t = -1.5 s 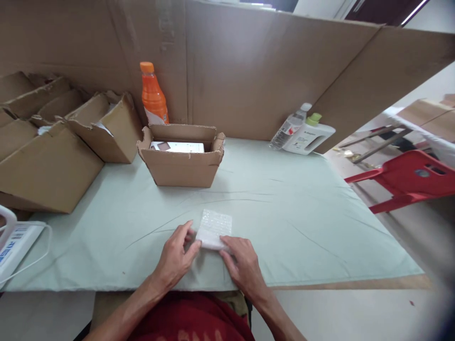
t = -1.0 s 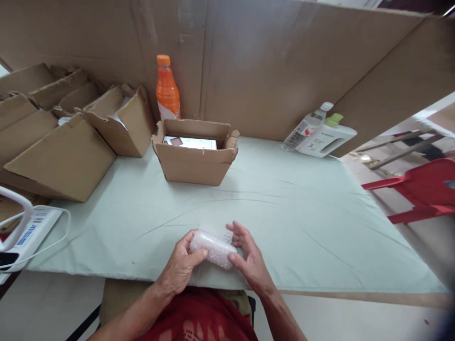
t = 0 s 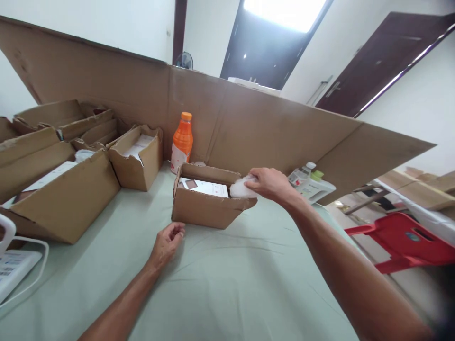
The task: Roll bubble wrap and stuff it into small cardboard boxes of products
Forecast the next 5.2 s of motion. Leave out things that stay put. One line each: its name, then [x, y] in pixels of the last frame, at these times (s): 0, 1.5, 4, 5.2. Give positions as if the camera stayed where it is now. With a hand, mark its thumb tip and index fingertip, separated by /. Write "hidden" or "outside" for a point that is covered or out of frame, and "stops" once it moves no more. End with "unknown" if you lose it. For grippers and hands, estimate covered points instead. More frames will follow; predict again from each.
cardboard box with white carton: [210, 198] [217, 210] [94, 195] [94, 195]
bubble wrap sheet: [242, 188] [238, 201] stops
left hand: [184, 233]/[184, 227] [186, 247]/[177, 223] [162, 209]/[167, 202] [160, 211]/[166, 206]
right hand: [249, 182]/[249, 182] [233, 225]/[231, 222] [119, 156]/[114, 158] [222, 171]/[219, 169]

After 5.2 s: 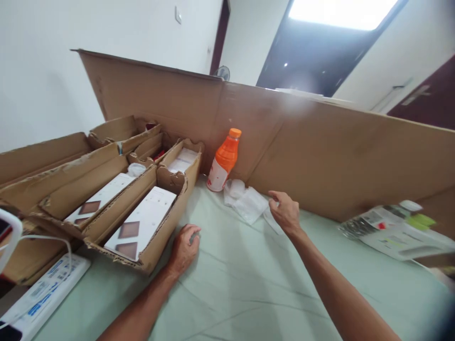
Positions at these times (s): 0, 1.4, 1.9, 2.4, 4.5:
bubble wrap sheet: [183, 160] [249, 205] hidden hidden hidden
right hand: [272, 200]/[267, 196] [258, 206]/[257, 200] [182, 163]/[176, 160] [149, 153]/[146, 155] [191, 130]/[191, 130]

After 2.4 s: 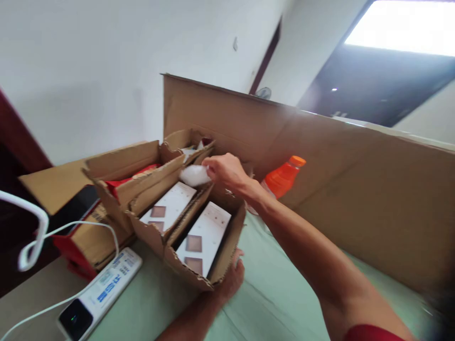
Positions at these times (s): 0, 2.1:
right hand: [208, 169]/[202, 170] [256, 155]/[252, 154]

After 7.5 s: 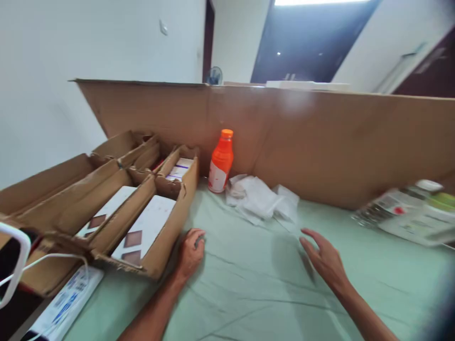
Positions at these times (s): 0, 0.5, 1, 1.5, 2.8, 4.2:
cardboard box with white carton: [146, 229] [147, 230] [265, 305] [235, 271] [258, 241] [258, 241]
bubble wrap sheet: [256, 198] [256, 198] [256, 198] [256, 198] [323, 295] outside
left hand: [199, 240]/[206, 235] [154, 243]/[163, 216] [199, 335]/[218, 302] [207, 302]/[193, 263] [215, 254]/[200, 231] outside
right hand: [299, 235]/[296, 229] [285, 276]/[276, 264] [315, 335]/[300, 304] [294, 337]/[283, 286] [350, 338]/[325, 319] outside

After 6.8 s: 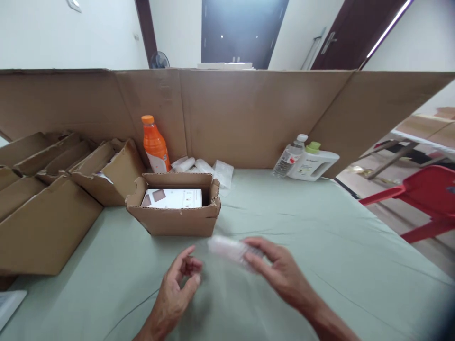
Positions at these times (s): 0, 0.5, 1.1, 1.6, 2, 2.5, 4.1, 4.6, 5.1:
cardboard box with white carton: [175, 206] [175, 206] [175, 206] [175, 206] [177, 206] [261, 237] [357, 187] stops
cardboard box with purple-white packs: [108, 172] [108, 172] [108, 172] [108, 172] [108, 172] [108, 172] [108, 172] [108, 171] [120, 237]
bubble wrap sheet: [231, 251] [212, 191] [205, 199] [206, 197] [206, 197] [206, 197] hidden hidden hidden
left hand: [196, 272]/[194, 249] [189, 247]/[191, 235] [189, 247]/[195, 237] [187, 249]/[192, 240] [141, 233]/[126, 216] [222, 238]/[215, 221] [163, 265]/[163, 240] [109, 173]/[98, 154] [60, 274]/[31, 257]
right hand: [245, 253]/[239, 248] [215, 179]/[215, 186] [207, 193]/[203, 192] [205, 195]/[203, 191] [223, 216]/[218, 211] [303, 289]/[302, 263] unknown

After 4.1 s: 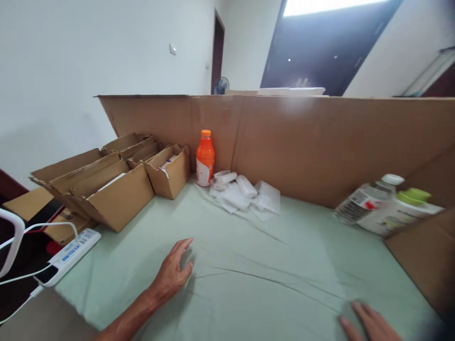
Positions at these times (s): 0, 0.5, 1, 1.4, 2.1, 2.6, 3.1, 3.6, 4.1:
cardboard box with purple-white packs: [168, 171] [171, 170] [172, 222] [172, 241] [220, 207] stops
bubble wrap sheet: [267, 198] [267, 198] [267, 198] [267, 198] [268, 196] [269, 201] [279, 202] [241, 302] [203, 281]
left hand: [189, 263]/[194, 240] [170, 170]/[167, 155] [129, 231]/[121, 211] [152, 252]/[147, 232] [193, 228]/[184, 214] [192, 228]/[185, 212] unknown

